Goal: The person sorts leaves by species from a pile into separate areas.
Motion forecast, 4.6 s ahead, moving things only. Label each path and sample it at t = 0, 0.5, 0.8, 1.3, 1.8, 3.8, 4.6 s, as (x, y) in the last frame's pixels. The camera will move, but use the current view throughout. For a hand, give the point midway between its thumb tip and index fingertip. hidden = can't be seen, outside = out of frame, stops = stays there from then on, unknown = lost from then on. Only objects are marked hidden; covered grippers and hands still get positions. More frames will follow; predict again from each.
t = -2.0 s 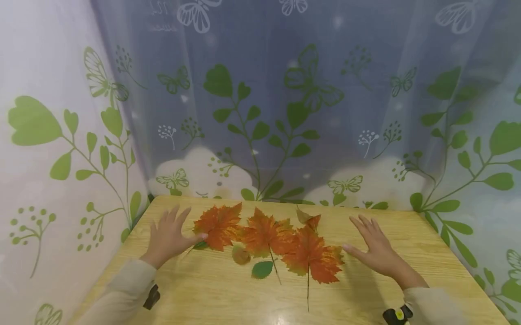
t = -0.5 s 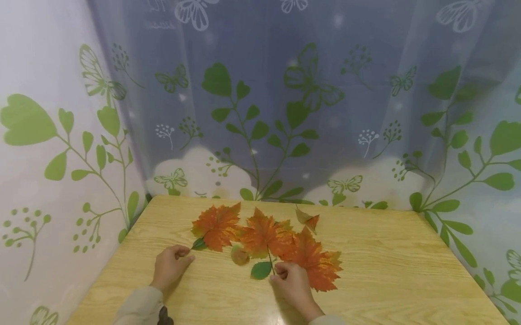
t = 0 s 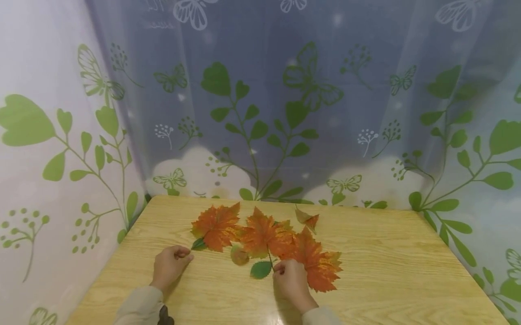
orange maple leaf: (265, 234) (264, 234) (266, 234) (266, 234) (268, 220) hidden (406, 238)
right hand: (275, 267) (276, 266) (276, 262) (275, 266) (279, 253) unknown

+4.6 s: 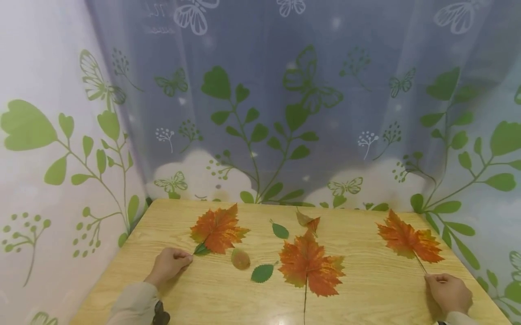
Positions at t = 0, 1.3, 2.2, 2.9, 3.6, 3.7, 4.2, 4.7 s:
orange maple leaf: (310, 265) (310, 265) (310, 263) (306, 263) (303, 264) (303, 264) (326, 246) (368, 228)
right hand: (422, 272) (331, 264) (300, 284) (305, 283) (305, 282) (306, 281) (331, 267) (372, 247)

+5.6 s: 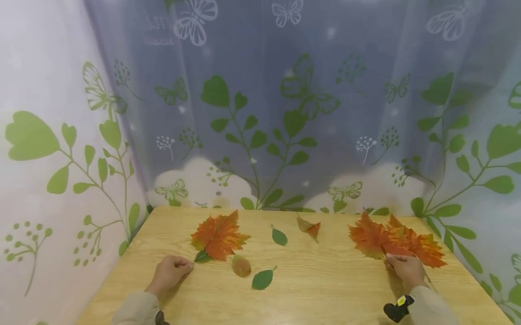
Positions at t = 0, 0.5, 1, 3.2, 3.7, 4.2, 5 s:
orange maple leaf: (219, 236) (219, 236) (219, 235) (325, 203) (351, 232) (350, 242) (350, 240)
left hand: (196, 261) (196, 260) (196, 261) (307, 239) (353, 258) (360, 280) (362, 279)
right hand: (380, 252) (381, 263) unknown

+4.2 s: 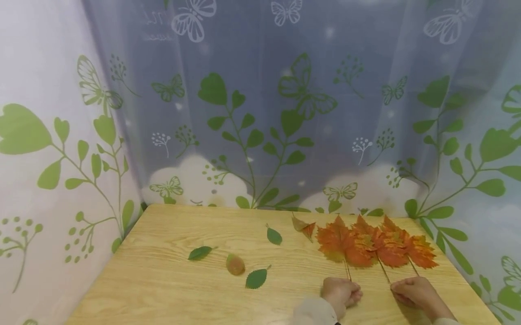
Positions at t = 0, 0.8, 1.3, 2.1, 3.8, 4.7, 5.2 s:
left hand: (353, 280) (356, 278) (362, 281) (361, 286) (228, 225) (198, 248) (199, 249)

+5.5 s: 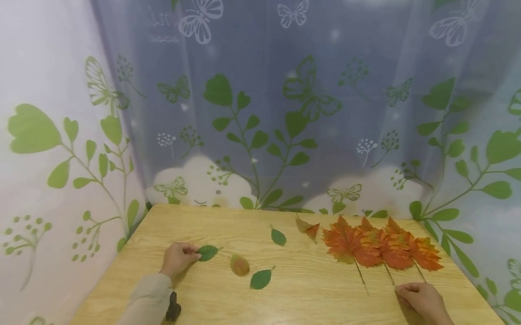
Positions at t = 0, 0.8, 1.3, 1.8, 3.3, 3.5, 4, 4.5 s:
small green leaf: (260, 279) (260, 279) (260, 279) (260, 278) (281, 256) (295, 254) (314, 270) (329, 270)
right hand: (387, 283) (292, 256) (270, 263) (271, 265) (293, 254) (306, 256) (325, 275) (330, 282)

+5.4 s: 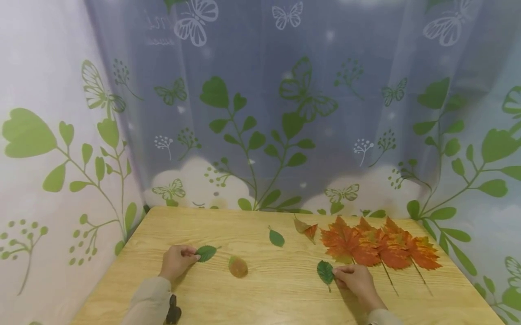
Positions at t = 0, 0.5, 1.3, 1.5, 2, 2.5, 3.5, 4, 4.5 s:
small green leaf: (205, 253) (205, 253) (205, 241) (225, 232) (290, 273) (307, 276) (308, 272) stops
left hand: (201, 251) (201, 251) (204, 238) (223, 228) (290, 255) (303, 258) (303, 267) (304, 267) (294, 253)

